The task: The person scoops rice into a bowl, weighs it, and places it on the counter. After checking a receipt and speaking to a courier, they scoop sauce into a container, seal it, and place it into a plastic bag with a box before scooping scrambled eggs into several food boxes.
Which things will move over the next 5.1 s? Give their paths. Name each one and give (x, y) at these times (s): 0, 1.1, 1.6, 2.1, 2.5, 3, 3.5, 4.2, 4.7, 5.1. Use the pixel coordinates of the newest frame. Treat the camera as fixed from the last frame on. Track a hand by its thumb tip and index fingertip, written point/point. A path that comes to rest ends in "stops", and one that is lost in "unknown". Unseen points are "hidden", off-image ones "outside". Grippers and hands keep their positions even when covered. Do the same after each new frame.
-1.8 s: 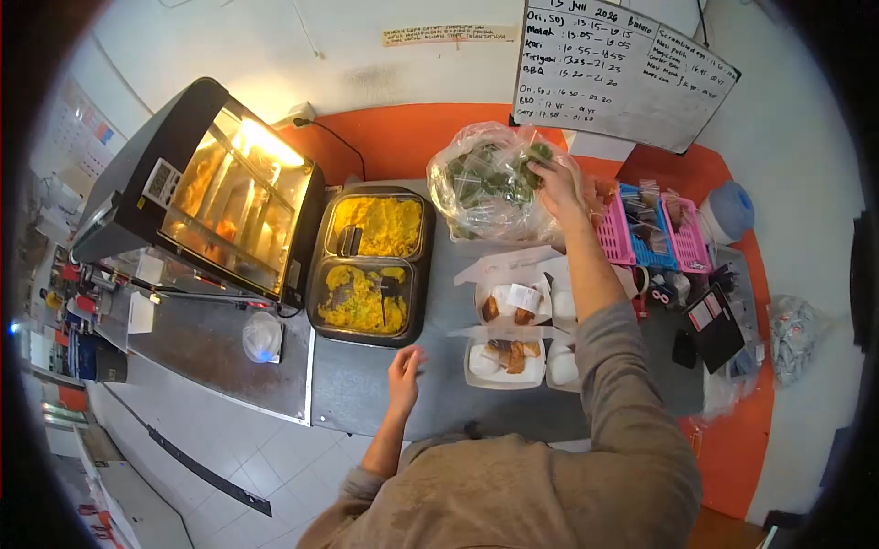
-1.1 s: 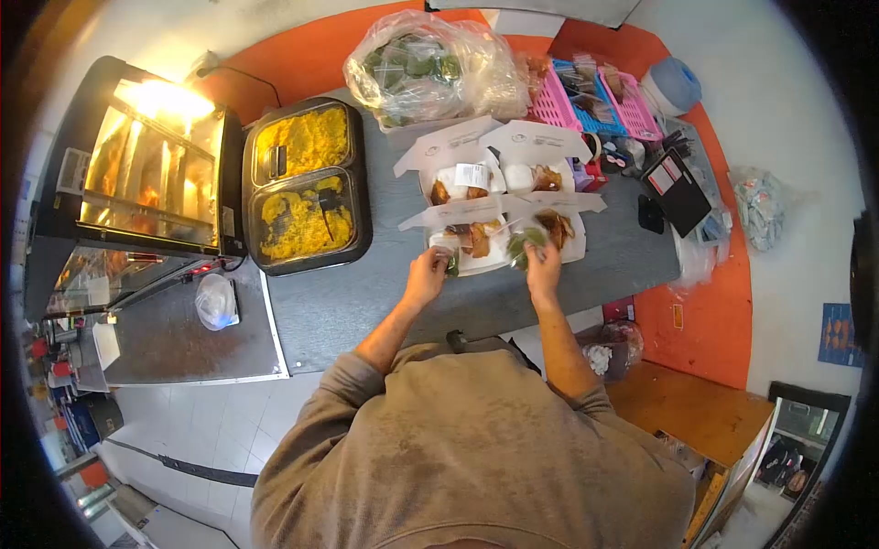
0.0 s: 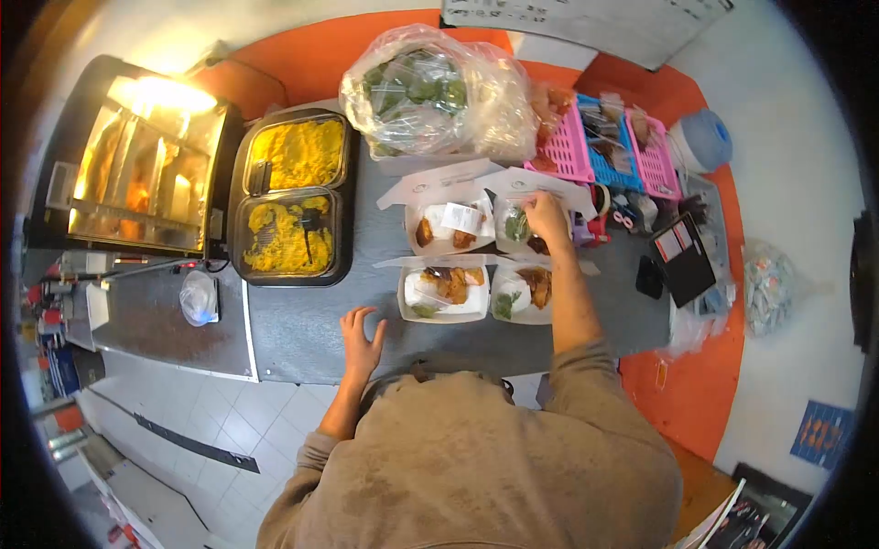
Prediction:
black mesh food cover: (293, 196) (285, 204) (254, 195) (224, 114) (231, 91) (229, 93) (230, 90) (235, 95) (247, 99) (235, 98)
black serving spoon: (309, 226) (309, 226) (309, 226) (289, 184) (292, 174) (296, 164) (299, 155) (311, 236) (465, 311) (359, 207)
left hand: (383, 324)/(374, 312) (242, 284)/(255, 275) (207, 269)/(215, 263) (134, 170)/(147, 163) (132, 139)/(154, 121) (129, 140)/(151, 121) (130, 140)/(151, 121) (132, 154)/(150, 136) (136, 157)/(155, 142) (133, 156)/(145, 144)
right hand: (521, 204)/(527, 203) (323, 327)/(330, 324) (285, 288)/(292, 282) (283, 190)/(286, 188) (285, 133)/(288, 131) (266, 140)/(270, 140) (290, 155)/(293, 156) (313, 245)/(313, 243) (456, 332)/(459, 328) (348, 231)/(350, 227)

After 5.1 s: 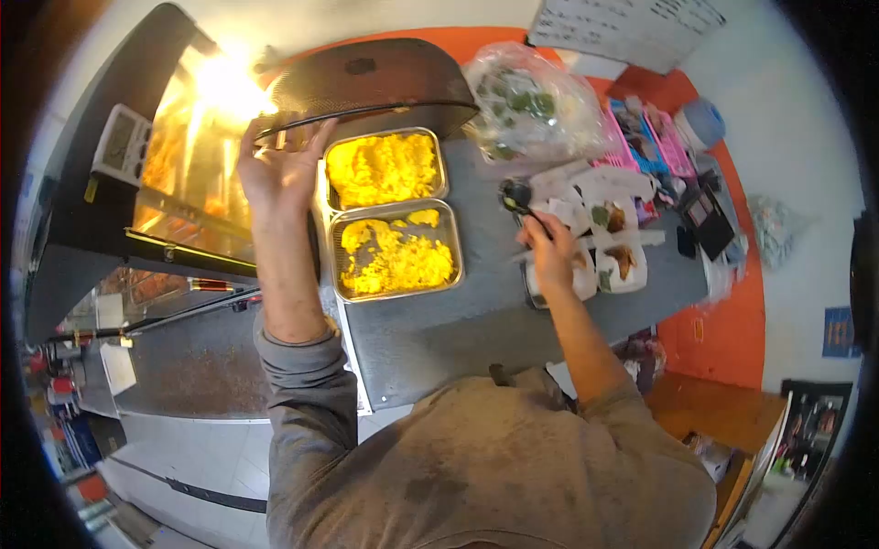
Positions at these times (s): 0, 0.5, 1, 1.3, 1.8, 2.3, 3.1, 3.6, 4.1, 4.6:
black mesh food cover: (368, 86) (316, 80) (315, 78) (335, 76) (375, 87) (375, 90) (312, 89) (321, 84) stops
black serving spoon: (519, 200) (441, 182) (387, 172) (399, 171) (571, 199) (583, 202) (392, 163) (378, 177) (384, 176) (375, 177)
left hand: (259, 122)/(278, 112) (247, 121)/(267, 118) (249, 117)/(266, 116) (251, 121)/(270, 114) (254, 131)/(278, 123) (252, 135)/(277, 124) (241, 135)/(263, 126) (246, 134)/(267, 125) stops
right hand: (531, 220)/(527, 217) (386, 140)/(386, 137) (384, 169)/(383, 170) (403, 170)/(402, 169) (585, 205)/(583, 205) (592, 208)/(591, 205) (397, 162)/(394, 160) (382, 175)/(381, 176) (387, 184)/(385, 182) (381, 173)/(379, 174)

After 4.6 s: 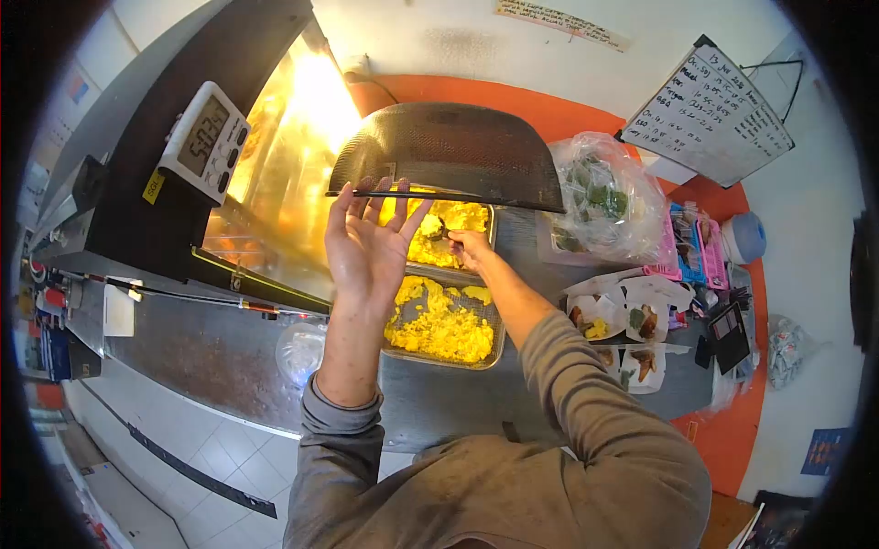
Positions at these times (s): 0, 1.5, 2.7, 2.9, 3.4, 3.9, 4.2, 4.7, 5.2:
black mesh food cover: (446, 155) (446, 165) (436, 159) (435, 157) (437, 165) (455, 207) (454, 213) (449, 259) (448, 288)
black serving spoon: (439, 232) (609, 296) (453, 239) (432, 231) (447, 229) (615, 387) (647, 382) (499, 364) (471, 361)
left hand: (350, 188)/(372, 181) (347, 207)/(367, 197) (339, 196)/(360, 185) (340, 195)/(358, 185) (334, 210)/(354, 202) (329, 242)/(348, 225) (331, 266)/(350, 254) (355, 332)/(371, 325) (391, 372)/(399, 360)
right hand: (449, 231)/(446, 231) (625, 314)/(622, 310) (447, 233)/(447, 241) (432, 233)/(431, 236) (456, 231)/(452, 230) (625, 406)/(621, 403) (646, 398)/(650, 394) (513, 384)/(514, 377) (581, 413)/(578, 411)

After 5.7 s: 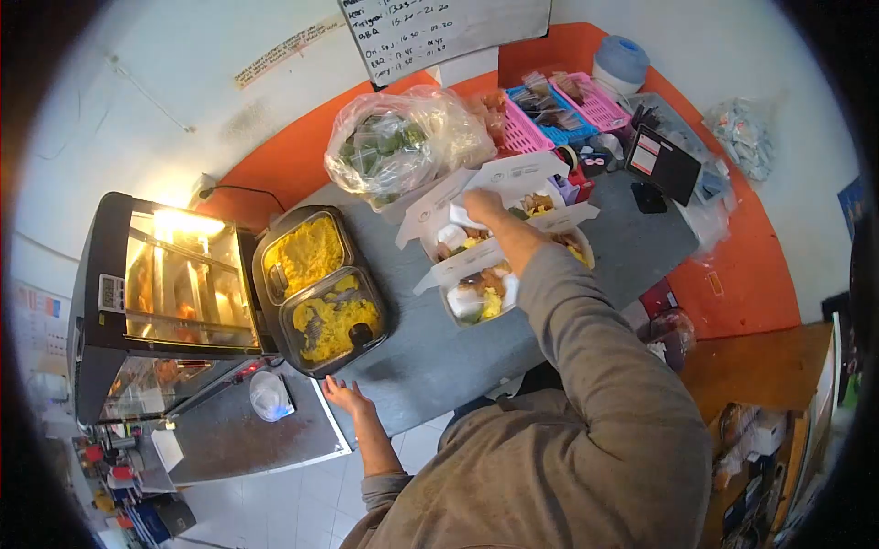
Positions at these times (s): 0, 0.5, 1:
white paper receipt: (464, 214) (548, 224) (571, 314)
left hand: (326, 377)/(326, 378) (561, 235)/(542, 212) (581, 305)/(562, 298)
right hand: (472, 206)/(470, 205) (580, 212)/(579, 206) (594, 155)/(590, 150)

